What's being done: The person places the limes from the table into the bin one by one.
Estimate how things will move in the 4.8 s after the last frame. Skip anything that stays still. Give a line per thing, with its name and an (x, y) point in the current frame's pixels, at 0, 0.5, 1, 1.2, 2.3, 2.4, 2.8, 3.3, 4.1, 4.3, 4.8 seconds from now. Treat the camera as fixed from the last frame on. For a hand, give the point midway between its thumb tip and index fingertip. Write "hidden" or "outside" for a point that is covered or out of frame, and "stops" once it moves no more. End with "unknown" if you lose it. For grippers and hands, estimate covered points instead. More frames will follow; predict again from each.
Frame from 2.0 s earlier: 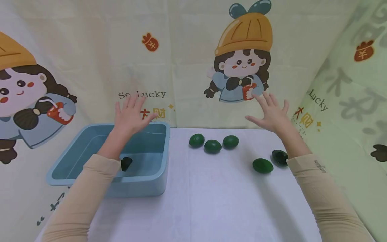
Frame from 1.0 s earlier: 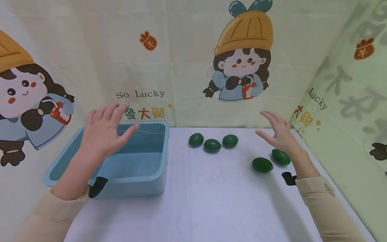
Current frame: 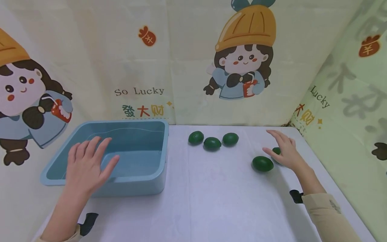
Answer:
left hand: (110, 149) (101, 162) (100, 176) (99, 179) (97, 188) stops
right hand: (268, 140) (270, 149) (271, 157) (270, 160) (267, 166) stops

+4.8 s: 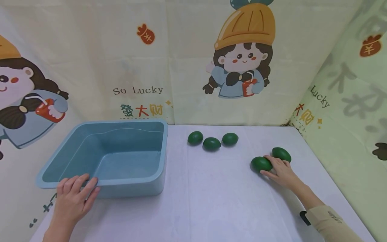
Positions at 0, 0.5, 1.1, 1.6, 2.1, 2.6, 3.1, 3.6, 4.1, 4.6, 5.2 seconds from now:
green lime: (262, 164) (259, 162) (256, 156) (251, 150) (243, 144) (233, 139) (222, 133) (209, 129) (194, 126) (175, 124) (158, 126)
right hand: (265, 166) (262, 165) (259, 158) (253, 152) (244, 147) (235, 141) (223, 135) (210, 131) (194, 128) (175, 124) (157, 127)

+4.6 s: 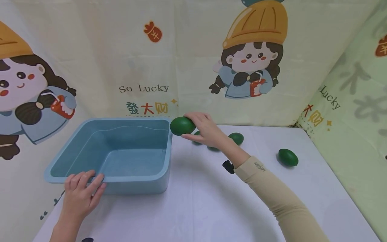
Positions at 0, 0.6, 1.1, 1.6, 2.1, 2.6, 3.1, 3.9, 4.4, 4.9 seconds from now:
green lime: (183, 126) (166, 129) (151, 134) (147, 144) (144, 147) (141, 150) (139, 151) (161, 167) stops
right hand: (182, 127) (164, 129) (148, 135) (142, 140) (138, 144) (135, 148) (133, 150) (134, 146) (144, 143) (158, 138)

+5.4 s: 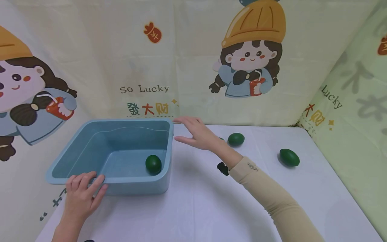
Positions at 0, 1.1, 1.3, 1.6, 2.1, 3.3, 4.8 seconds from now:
right hand: (173, 130) (212, 132) (218, 133) (227, 135) (241, 136) (265, 138) (291, 147)

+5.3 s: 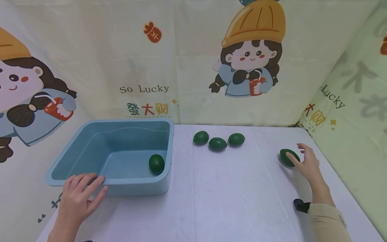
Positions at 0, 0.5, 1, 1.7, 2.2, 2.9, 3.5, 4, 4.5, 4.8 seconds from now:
green lime: (290, 158) (290, 158) (290, 158) (290, 158) (290, 158) (290, 158) (290, 156) (287, 154) (282, 151) (277, 149)
right hand: (296, 150) (297, 153) (296, 155) (294, 158) (293, 159) (293, 158) (292, 157) (289, 155) (284, 152) (280, 151)

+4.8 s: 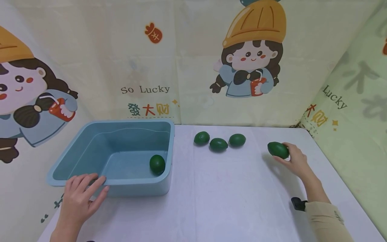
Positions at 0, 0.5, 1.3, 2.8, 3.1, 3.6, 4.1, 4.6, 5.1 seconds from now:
green lime: (278, 150) (271, 147) (256, 141) (231, 132) (226, 131) (216, 128) (203, 127) (192, 126) (184, 124)
right hand: (281, 151) (273, 149) (258, 143) (232, 134) (227, 132) (217, 130) (203, 128) (191, 127) (183, 126)

